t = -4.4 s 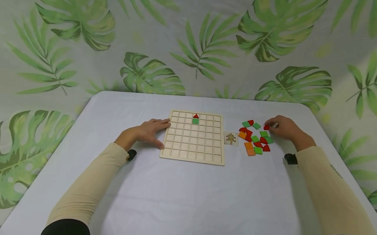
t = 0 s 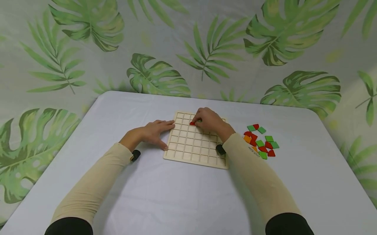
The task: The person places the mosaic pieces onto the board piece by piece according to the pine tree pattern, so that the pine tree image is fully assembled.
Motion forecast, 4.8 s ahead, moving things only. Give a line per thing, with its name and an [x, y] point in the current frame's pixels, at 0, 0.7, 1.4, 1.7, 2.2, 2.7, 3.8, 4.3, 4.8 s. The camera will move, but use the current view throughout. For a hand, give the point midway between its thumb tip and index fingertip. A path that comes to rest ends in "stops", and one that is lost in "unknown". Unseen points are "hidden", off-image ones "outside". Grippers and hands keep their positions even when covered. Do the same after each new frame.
right hand: [196, 123] [196, 123] [207, 120] [218, 118] [255, 119] [258, 125] [261, 124] [261, 125] [258, 121]

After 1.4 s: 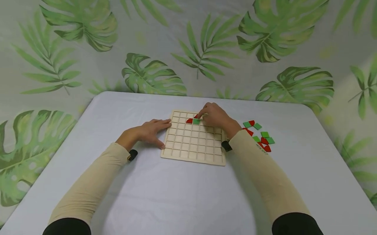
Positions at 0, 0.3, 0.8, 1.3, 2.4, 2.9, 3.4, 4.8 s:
red quarter-circle mosaic piece: [252, 123] [252, 123] [252, 123] [252, 123] [255, 121] [255, 121] [252, 118] [205, 122]
right hand: [203, 118] [214, 116] [250, 116] [254, 122] [256, 121] [257, 121] [253, 118] [207, 120]

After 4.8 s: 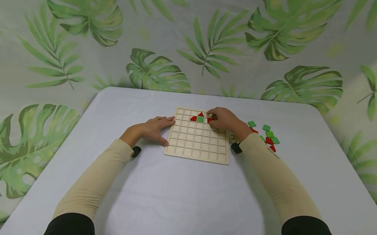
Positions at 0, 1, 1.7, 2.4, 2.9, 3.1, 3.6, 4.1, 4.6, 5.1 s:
right hand: [211, 119] [210, 120] [210, 119] [234, 119] [247, 126] [249, 131] [250, 133] [253, 133] [252, 134] [251, 136]

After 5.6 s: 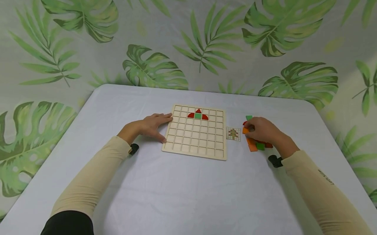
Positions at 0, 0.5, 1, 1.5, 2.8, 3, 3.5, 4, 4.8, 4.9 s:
orange square mosaic piece: [246, 131] [249, 127] [238, 123] [212, 125] [199, 125] [198, 124] stops
right hand: [247, 132] [249, 128] [240, 124] [214, 126] [202, 124] [201, 123] [200, 123] [201, 121] [252, 111] [254, 113]

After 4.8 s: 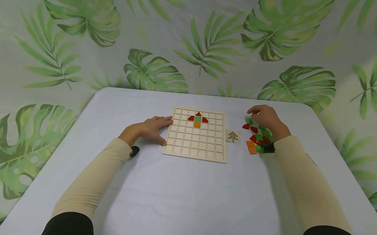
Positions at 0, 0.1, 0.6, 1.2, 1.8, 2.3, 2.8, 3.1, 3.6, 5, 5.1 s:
green square mosaic piece: [249, 121] [249, 121] [249, 121] [251, 122] [253, 121] [247, 126] [238, 126] [229, 125] [212, 125] [206, 126] [206, 126]
right hand: [251, 114] [253, 116] [252, 121] [254, 123] [255, 122] [250, 127] [240, 127] [231, 125] [214, 125] [208, 126] [208, 126]

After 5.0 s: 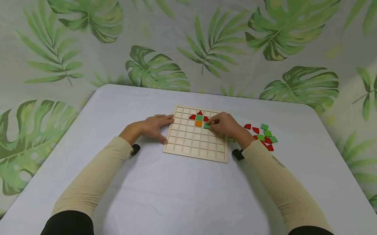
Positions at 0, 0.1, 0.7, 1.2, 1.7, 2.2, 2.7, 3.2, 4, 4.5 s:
green square mosaic piece: [265, 127] [265, 127] [265, 127] [265, 127] [265, 127] [265, 127] [265, 127] [264, 126] [258, 119] [238, 116]
right hand: [210, 126] [210, 126] [209, 125] [209, 125] [211, 124] [244, 118] [265, 127] [265, 127] [258, 120] [239, 117]

